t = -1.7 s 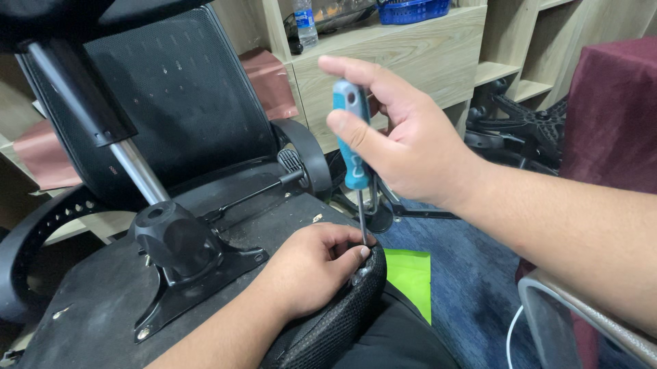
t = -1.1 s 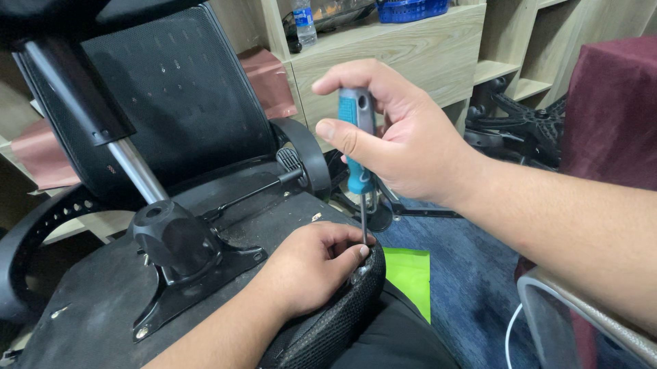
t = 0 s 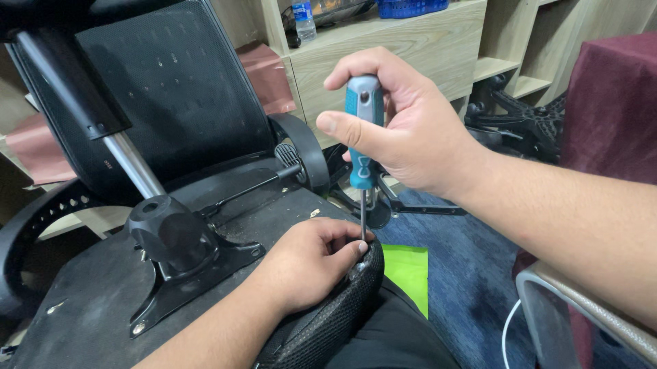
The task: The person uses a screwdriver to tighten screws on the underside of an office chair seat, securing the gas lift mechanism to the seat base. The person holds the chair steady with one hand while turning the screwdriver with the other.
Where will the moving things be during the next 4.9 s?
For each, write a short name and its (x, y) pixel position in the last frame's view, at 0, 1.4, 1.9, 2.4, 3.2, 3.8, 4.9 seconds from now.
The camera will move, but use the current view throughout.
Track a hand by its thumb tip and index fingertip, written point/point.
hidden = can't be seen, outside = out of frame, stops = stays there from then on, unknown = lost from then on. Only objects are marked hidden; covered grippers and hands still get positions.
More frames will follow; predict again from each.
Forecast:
right hand: (328, 126)/(331, 91) (347, 99)/(317, 77) (330, 106)/(312, 73) (328, 114)/(317, 78) (344, 113)/(319, 80) (324, 122)/(320, 85) (362, 106)/(334, 83)

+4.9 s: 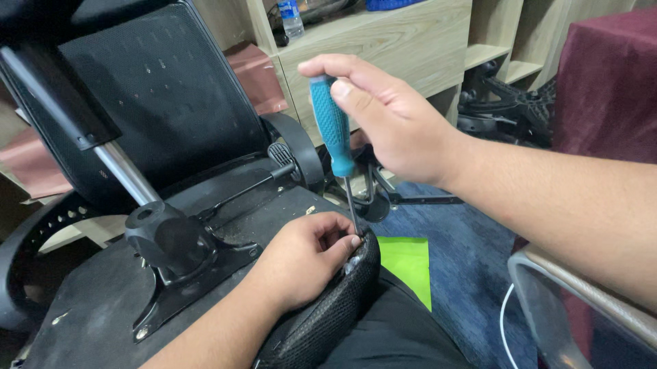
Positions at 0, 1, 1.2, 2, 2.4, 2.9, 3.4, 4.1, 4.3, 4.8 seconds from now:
teal and grey screwdriver: (339, 152) (343, 155) (338, 155) (349, 155) (349, 156) (333, 165) (339, 157) (350, 132) (350, 123) (325, 134)
left hand: (357, 245)/(352, 245) (356, 244)/(353, 245) (356, 242)/(351, 243) (357, 244)/(354, 244) (356, 244)/(351, 243) (357, 244)/(354, 245) (356, 243)/(352, 243) (347, 251)/(334, 216) (314, 265)/(304, 225) (258, 255)/(258, 240)
right hand: (343, 101)/(315, 80) (317, 113)/(302, 77) (316, 115)/(298, 69) (317, 119)/(304, 76) (311, 122)/(311, 90) (300, 123)/(274, 94) (300, 121)/(284, 93) (330, 95)/(351, 80) (349, 79)/(369, 79) (326, 126)/(342, 82)

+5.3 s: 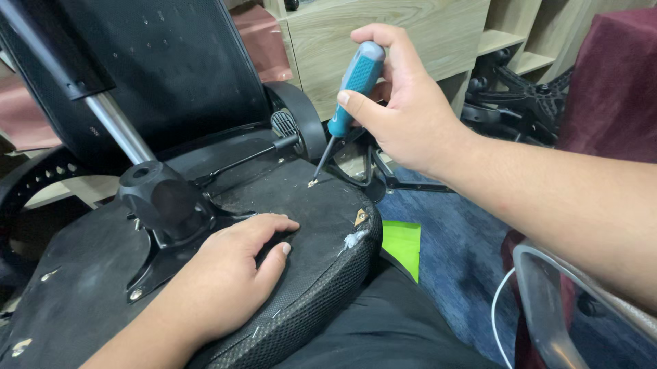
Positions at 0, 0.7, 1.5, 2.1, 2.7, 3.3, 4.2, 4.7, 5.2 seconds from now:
teal and grey screwdriver: (344, 115) (327, 129) (329, 142) (364, 117) (371, 113) (370, 106) (371, 101) (365, 95) (363, 97)
left hand: (286, 251)/(292, 226) (116, 225)/(88, 234) (106, 205)/(93, 199) (290, 158)/(290, 146) (316, 178)/(319, 168) (321, 175)/(325, 169) (319, 177)/(319, 172) (318, 180)/(316, 175) (321, 179)/(314, 175)
right hand: (344, 102)/(356, 40) (333, 126)/(330, 64) (338, 130)/(335, 75) (368, 91)/(393, 30) (372, 86)/(399, 34) (374, 77)/(397, 33) (375, 73)/(397, 29) (366, 74)/(389, 25) (365, 75)/(385, 29)

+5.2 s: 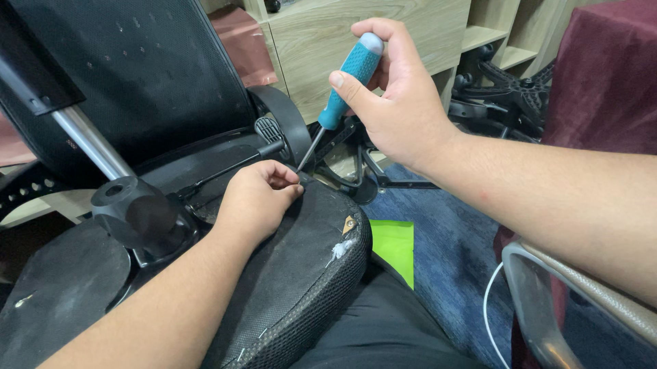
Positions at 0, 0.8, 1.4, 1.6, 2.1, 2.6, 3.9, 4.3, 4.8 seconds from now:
teal and grey screwdriver: (336, 105) (329, 113) (327, 111) (324, 112) (324, 113) (300, 107) (284, 125) (306, 114) (311, 114)
small metal screw: hidden (297, 182) (297, 181) (296, 181) (297, 181) (296, 177) (307, 191) (303, 188) (299, 185)
left hand: (303, 190)/(296, 186) (299, 192)/(293, 181) (301, 191)/(294, 181) (301, 191)/(294, 181) (301, 191)/(295, 182) (302, 182)/(296, 182) (302, 195)/(305, 189) (302, 195)/(309, 185) (288, 183)/(292, 179)
right hand: (336, 83)/(353, 34) (327, 96)/(338, 44) (324, 94)/(333, 33) (318, 96)/(329, 23) (317, 96)/(328, 20) (291, 75)/(285, 12) (238, 86)/(238, 58) (281, 63)/(285, 40) (291, 61)/(293, 41)

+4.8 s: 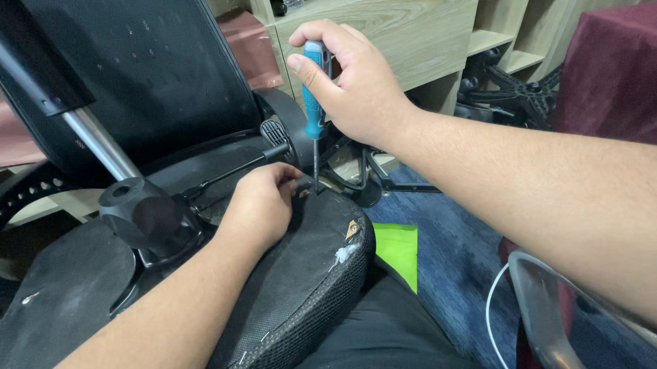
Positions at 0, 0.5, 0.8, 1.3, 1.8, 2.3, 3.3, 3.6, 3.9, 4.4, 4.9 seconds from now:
teal and grey screwdriver: (314, 118) (314, 117) (313, 119) (309, 103) (303, 109) (300, 107) (297, 110) (288, 112) stops
left hand: (291, 186)/(295, 182) (290, 192)/(296, 183) (288, 193)/(298, 186) (304, 194)/(300, 186) (303, 195)/(300, 186) (301, 194)/(296, 182) (305, 188)/(305, 183) stops
right hand: (295, 66)/(297, 47) (296, 65)/(298, 46) (294, 67)/(295, 47) (297, 46)/(303, 29) (290, 58)/(291, 28) (286, 57)/(288, 30) (279, 60)/(274, 32) (259, 59)/(247, 24) (270, 41)/(242, 23) (267, 44)/(242, 33) (279, 55)/(252, 34)

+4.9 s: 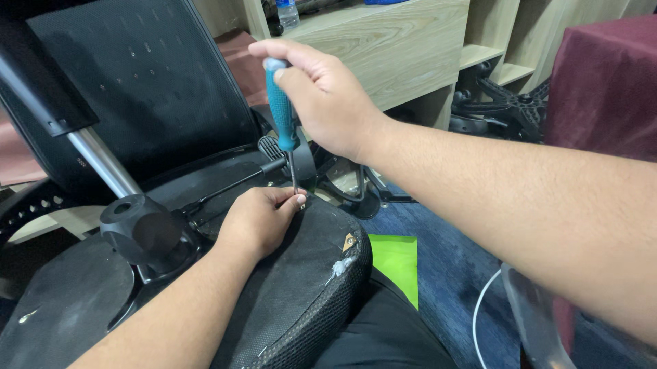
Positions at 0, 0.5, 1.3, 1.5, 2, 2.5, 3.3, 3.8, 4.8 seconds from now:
teal and grey screwdriver: (285, 127) (285, 131) (271, 134) (282, 132) (283, 135) (282, 131) (277, 128) (283, 129) (283, 132)
right hand: (276, 75)/(250, 56) (247, 93)/(253, 65) (243, 94)/(221, 64) (247, 99)/(251, 75) (253, 102)/(250, 73) (240, 97)/(227, 54) (258, 82)/(240, 59) (270, 79)/(250, 50) (267, 85)/(246, 53)

